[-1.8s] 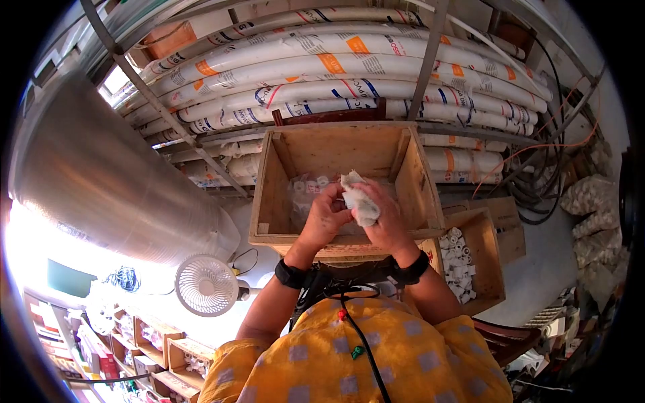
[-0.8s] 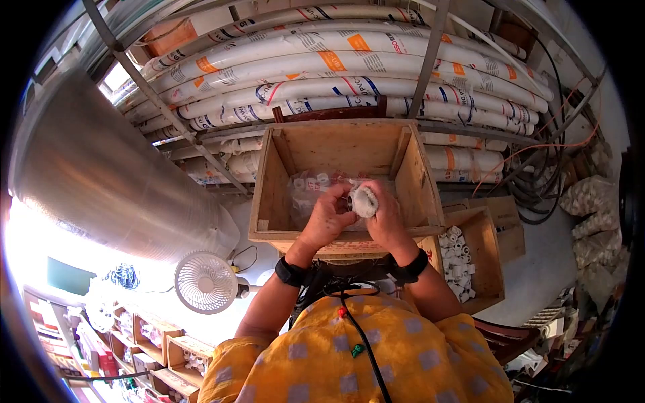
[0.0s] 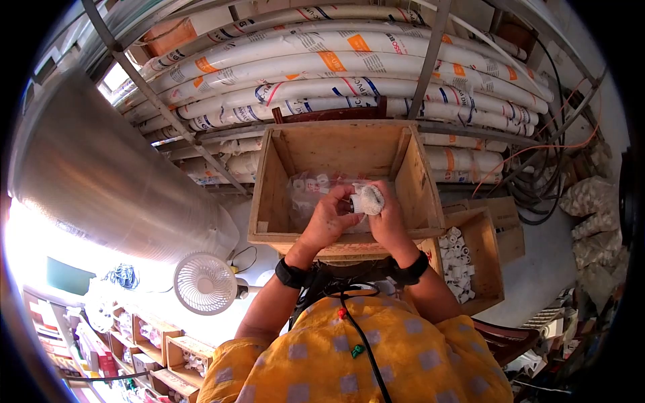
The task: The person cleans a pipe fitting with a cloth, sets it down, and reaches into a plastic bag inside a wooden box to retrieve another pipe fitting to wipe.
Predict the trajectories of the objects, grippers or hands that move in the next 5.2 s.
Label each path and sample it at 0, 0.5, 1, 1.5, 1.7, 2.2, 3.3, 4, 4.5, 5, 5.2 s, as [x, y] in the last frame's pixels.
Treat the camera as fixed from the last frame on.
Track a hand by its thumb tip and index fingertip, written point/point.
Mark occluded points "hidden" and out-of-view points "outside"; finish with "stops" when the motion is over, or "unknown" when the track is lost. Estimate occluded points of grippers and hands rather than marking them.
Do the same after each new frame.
off-white cloth: [371, 198] [366, 197] [378, 194] [367, 198] [363, 203] [378, 195] [351, 199] [352, 190] [361, 187] [365, 180] [358, 187]
white plastic pipe fitting: [358, 203] [356, 200] [361, 204] [357, 200] [355, 201] [363, 203] hidden [343, 197] [351, 200] [352, 197] [350, 202]
left hand: [360, 217]/[356, 191] [361, 213]/[360, 190] [362, 218]/[358, 193] [361, 212]/[360, 194] [359, 216]/[358, 193] [364, 213]/[361, 193] [351, 206]/[353, 189] [349, 208]/[345, 182] [354, 213]/[352, 186] [356, 211]/[349, 184] [357, 216]/[352, 189]
right hand: [364, 202]/[367, 188] [365, 200]/[366, 186] [371, 195]/[371, 186] [365, 202]/[365, 186] [361, 207]/[361, 188] [372, 199]/[374, 188] [352, 221]/[348, 185] [370, 188]/[361, 187] [366, 188]/[359, 187] [372, 188]/[366, 180] [360, 194]/[361, 180]

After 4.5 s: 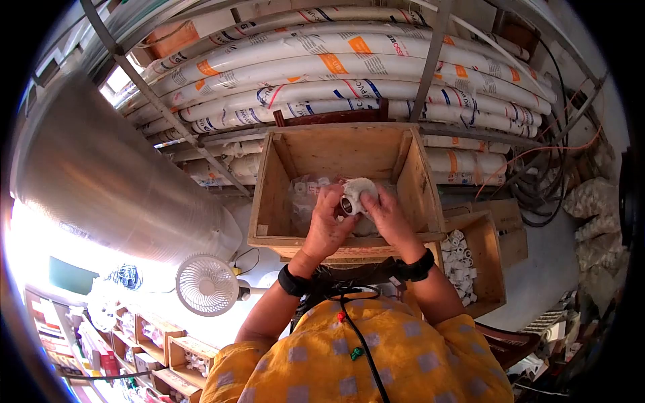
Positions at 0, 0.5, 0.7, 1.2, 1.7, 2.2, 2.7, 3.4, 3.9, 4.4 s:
right hand: [365, 193]/[359, 191] [370, 193]/[365, 185] [359, 199]/[360, 184] [370, 193]/[368, 185] [368, 192]/[368, 184] [359, 199]/[360, 186] [370, 194]/[370, 187] [365, 195]/[363, 186] [364, 198]/[363, 186] [370, 193]/[373, 183]

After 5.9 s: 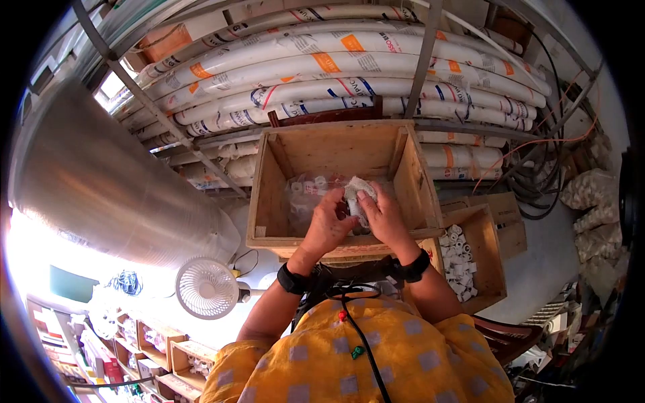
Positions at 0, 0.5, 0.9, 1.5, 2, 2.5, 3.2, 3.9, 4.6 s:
off-white cloth: [359, 192] [356, 186] [361, 191] [353, 186] [365, 185] [358, 191] [358, 180] [367, 187] [369, 183]
right hand: [360, 194]/[362, 184] [360, 194]/[364, 180] [359, 193]/[362, 182] [355, 195]/[355, 185] [369, 191]/[372, 181] [356, 196]/[357, 185] [359, 194]/[362, 182] [369, 188]/[367, 182] [374, 186]/[362, 181]

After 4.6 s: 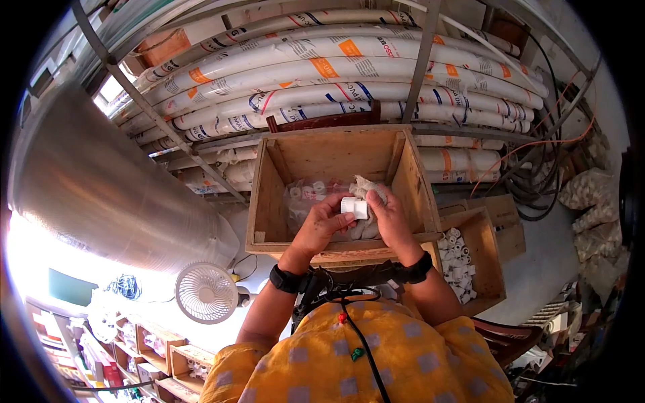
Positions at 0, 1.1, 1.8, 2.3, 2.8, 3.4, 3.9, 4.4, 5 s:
off-white cloth: [367, 188] [352, 191] [359, 191] [349, 200] [360, 191] [355, 197] [351, 200] [369, 193] [360, 196]
left hand: [353, 216]/[355, 198] [349, 208]/[351, 190] [353, 214]/[358, 198] [347, 211]/[352, 195] [348, 208]/[354, 198] [349, 213]/[356, 203] [337, 201]/[347, 191] [345, 205]/[357, 196] [344, 204]/[356, 199]
right hand: [373, 191]/[360, 186] [368, 203]/[356, 189] [360, 200]/[360, 189] [351, 208]/[352, 192] [364, 197]/[367, 190] [356, 203]/[361, 193] [349, 211]/[358, 193] [365, 198]/[368, 192] [358, 202]/[362, 194]

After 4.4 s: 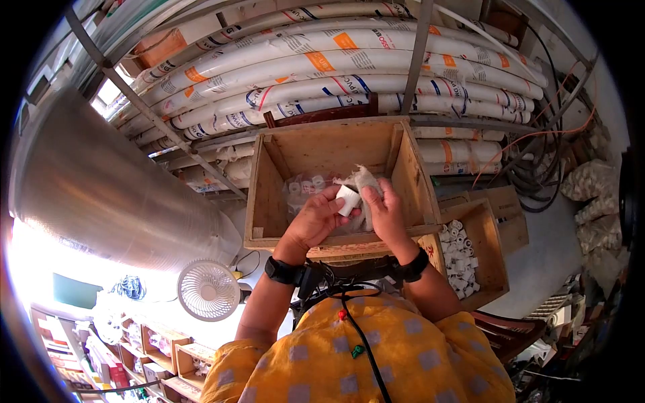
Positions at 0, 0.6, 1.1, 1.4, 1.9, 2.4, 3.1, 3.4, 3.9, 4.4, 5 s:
off-white cloth: [366, 185] [357, 189] [348, 195] [356, 188] [346, 195] [359, 187] [362, 189] [345, 197] [364, 188] [350, 196] [351, 196]
white plastic pipe fitting: [347, 200] [347, 206] [340, 207] [345, 206] [336, 208] [340, 203] [343, 205] [339, 207] [342, 202] [340, 211] [340, 211]
left hand: [342, 198]/[354, 189] [340, 197]/[353, 192] [328, 190]/[343, 187] [336, 193]/[350, 193] [329, 188]/[343, 188] [331, 187]/[345, 189] [332, 188]/[349, 190] [330, 191]/[344, 189] [331, 186]/[347, 189] [335, 195]/[349, 195] [332, 192]/[348, 195]
right hand: [362, 191]/[366, 185] [355, 195]/[359, 187] [348, 201]/[356, 188] [356, 194]/[361, 188] [345, 205]/[352, 188] [356, 195]/[361, 184] [360, 192]/[363, 185] [345, 206]/[352, 189] [364, 189]/[366, 184] [348, 203]/[355, 191] [349, 200]/[349, 188]

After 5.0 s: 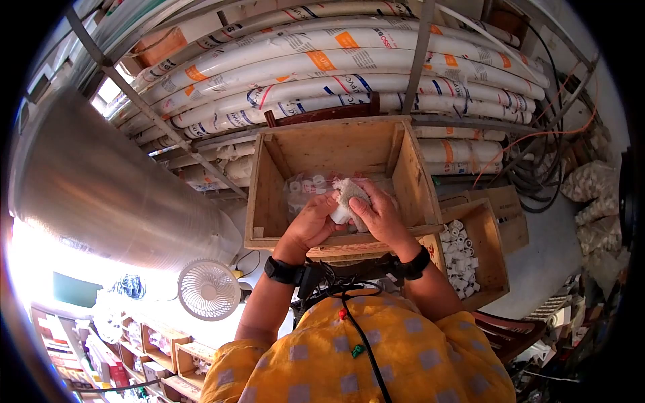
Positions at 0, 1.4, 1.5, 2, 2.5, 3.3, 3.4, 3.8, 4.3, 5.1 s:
off-white cloth: [353, 196] [365, 191] [350, 200] [366, 190] [355, 197] [464, 241] [460, 253] [449, 266] [465, 219] [428, 196]
white plastic pipe fitting: [341, 212] [342, 203] [339, 207] [343, 204] [344, 211] [481, 226] hidden hidden hidden hidden
left hand: [334, 192]/[349, 195] [329, 184]/[350, 192] [324, 184]/[346, 190] [331, 185]/[349, 190] [336, 195]/[351, 193] [338, 190]/[349, 195] [336, 191]/[345, 196] [333, 190]/[341, 192] [332, 174]/[328, 183] [361, 210]/[364, 212]
right hand: [351, 200]/[350, 188] [361, 197]/[364, 183] [347, 209]/[355, 188] [363, 188]/[365, 182] [347, 205]/[354, 189] [472, 233]/[478, 222] [464, 258]/[479, 240] [454, 263]/[455, 257] [476, 208]/[467, 202] [433, 190]/[437, 179]

